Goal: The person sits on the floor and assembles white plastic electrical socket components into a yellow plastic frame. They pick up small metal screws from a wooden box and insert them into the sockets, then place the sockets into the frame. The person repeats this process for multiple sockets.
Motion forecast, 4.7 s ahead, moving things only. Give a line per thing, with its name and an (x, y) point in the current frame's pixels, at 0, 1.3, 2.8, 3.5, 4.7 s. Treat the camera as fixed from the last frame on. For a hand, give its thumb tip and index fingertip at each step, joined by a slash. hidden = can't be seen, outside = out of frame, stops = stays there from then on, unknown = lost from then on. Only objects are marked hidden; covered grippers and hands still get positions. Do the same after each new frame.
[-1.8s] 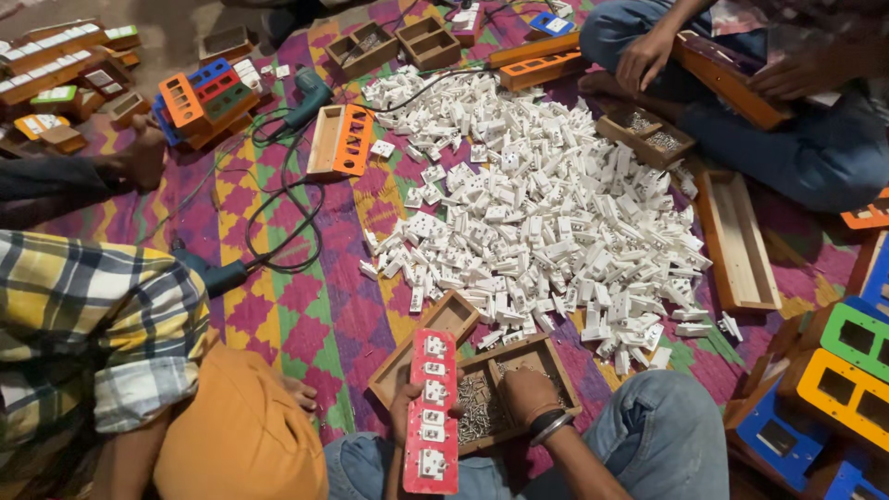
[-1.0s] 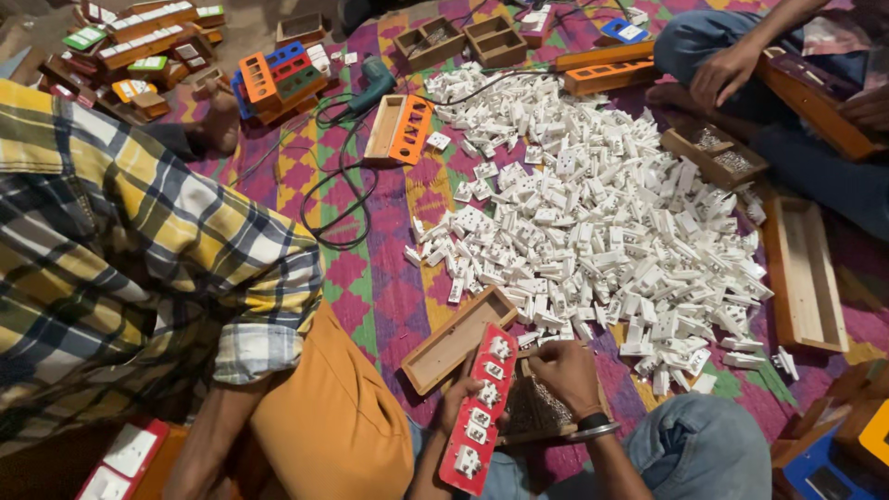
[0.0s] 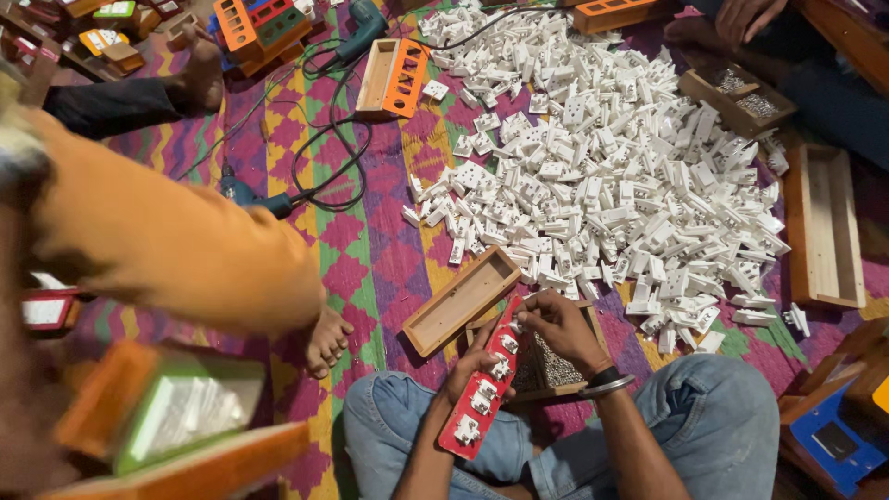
red faceplate with white sockets: (488, 375) (494, 376) (503, 360) (501, 364) (505, 369)
left hand: (493, 360)/(502, 317) (500, 353)/(504, 312) (506, 352)/(508, 309) (508, 352)/(507, 305) (518, 356)/(513, 307)

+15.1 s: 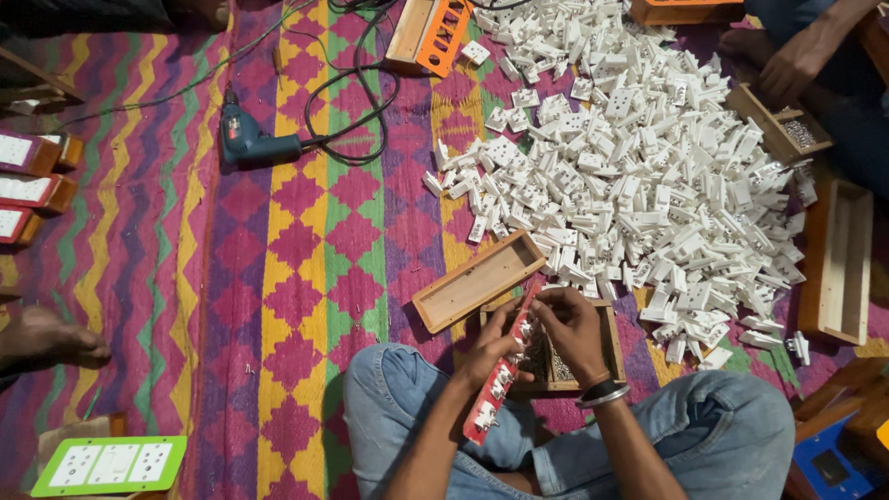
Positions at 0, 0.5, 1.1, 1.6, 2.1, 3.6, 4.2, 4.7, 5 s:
left hand: (518, 346)/(522, 298) (524, 349)/(529, 299) (504, 335)/(499, 283) (509, 338)/(509, 289) (518, 346)/(521, 296) (519, 344)/(524, 300) (521, 347)/(523, 299) stops
right hand: (537, 306)/(540, 299) (560, 297)/(549, 297) (570, 345)/(572, 336) (560, 349)/(560, 351) (550, 310)/(548, 303) (539, 308)/(539, 301) stops

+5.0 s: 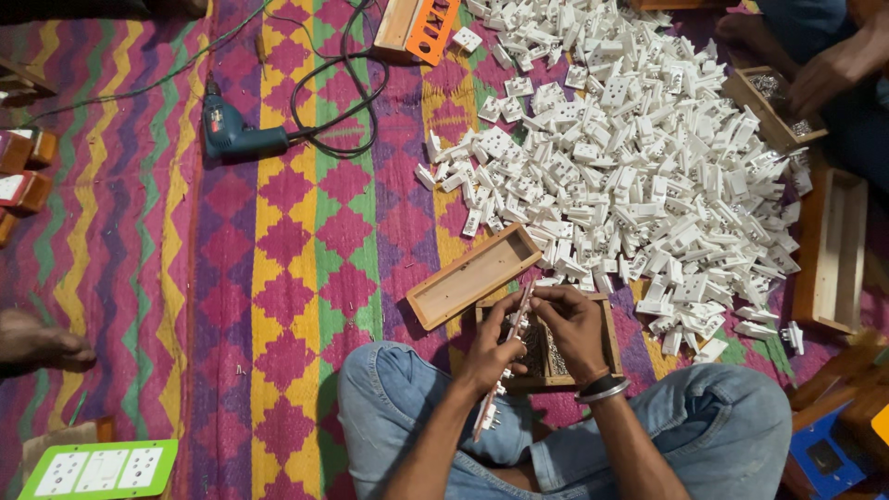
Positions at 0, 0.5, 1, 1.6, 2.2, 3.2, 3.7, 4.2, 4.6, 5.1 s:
red faceplate with white sockets: (503, 361) (505, 361) (506, 361) (506, 363) (508, 366) (511, 369) (508, 369) (506, 363) (472, 264) (485, 272)
long wooden box base: (474, 276) (474, 276) (474, 276) (474, 276) (474, 276) (474, 276) (474, 276) (474, 276) (482, 278) (494, 284)
left hand: (521, 346)/(523, 292) (520, 347)/(519, 289) (520, 348)/(520, 288) (520, 349)/(520, 289) (524, 352)/(528, 298) (526, 349)/(529, 297) (524, 354)/(530, 300) (523, 345)/(528, 292) (505, 288)/(523, 246) (476, 319)/(490, 256)
right hand: (535, 302)/(535, 291) (534, 302)/(534, 290) (536, 301)/(535, 289) (536, 299)/(537, 290) (547, 293)/(547, 292) (547, 292)/(552, 295) (547, 299)/(557, 299) (566, 280)/(566, 286) (613, 263)/(603, 271) (606, 275)/(600, 278)

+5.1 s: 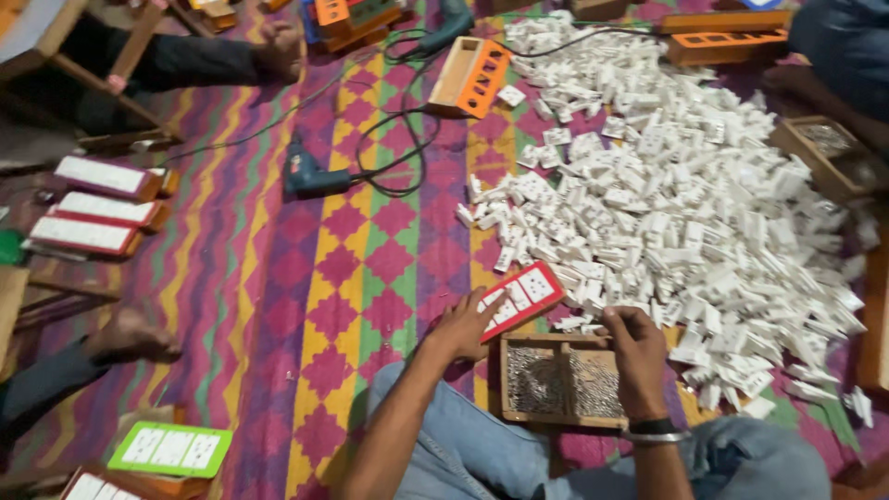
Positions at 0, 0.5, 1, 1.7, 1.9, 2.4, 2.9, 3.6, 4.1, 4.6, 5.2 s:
red faceplate with white sockets: (503, 310) (300, 273) stops
long wooden box base: (510, 321) (318, 276) stops
yellow plastic frame: outside outside outside outside outside (595, 375) (509, 396) (501, 391) (638, 353) (618, 348) (611, 344)
long wooden box base: hidden hidden outside outside outside (604, 380) (471, 401) (470, 396) (402, 296) (386, 296) (386, 296)
left hand: (490, 352)/(505, 293) (324, 302)/(290, 262) (425, 311)/(404, 274) (497, 345)/(476, 302) (476, 345)/(450, 308) (557, 410)/(543, 332) (491, 426)/(508, 382) (506, 439)/(497, 382) (381, 294)/(393, 286) (426, 303)/(429, 286) (439, 326)/(436, 302)
right hand: (609, 313)/(605, 317) (590, 316)/(589, 318) (754, 384)/(794, 362) outside outside (595, 355)/(584, 316) (527, 410)/(516, 369) (497, 446)/(494, 413) (621, 372)/(624, 363) (599, 356)/(600, 349) (600, 357)/(597, 352)

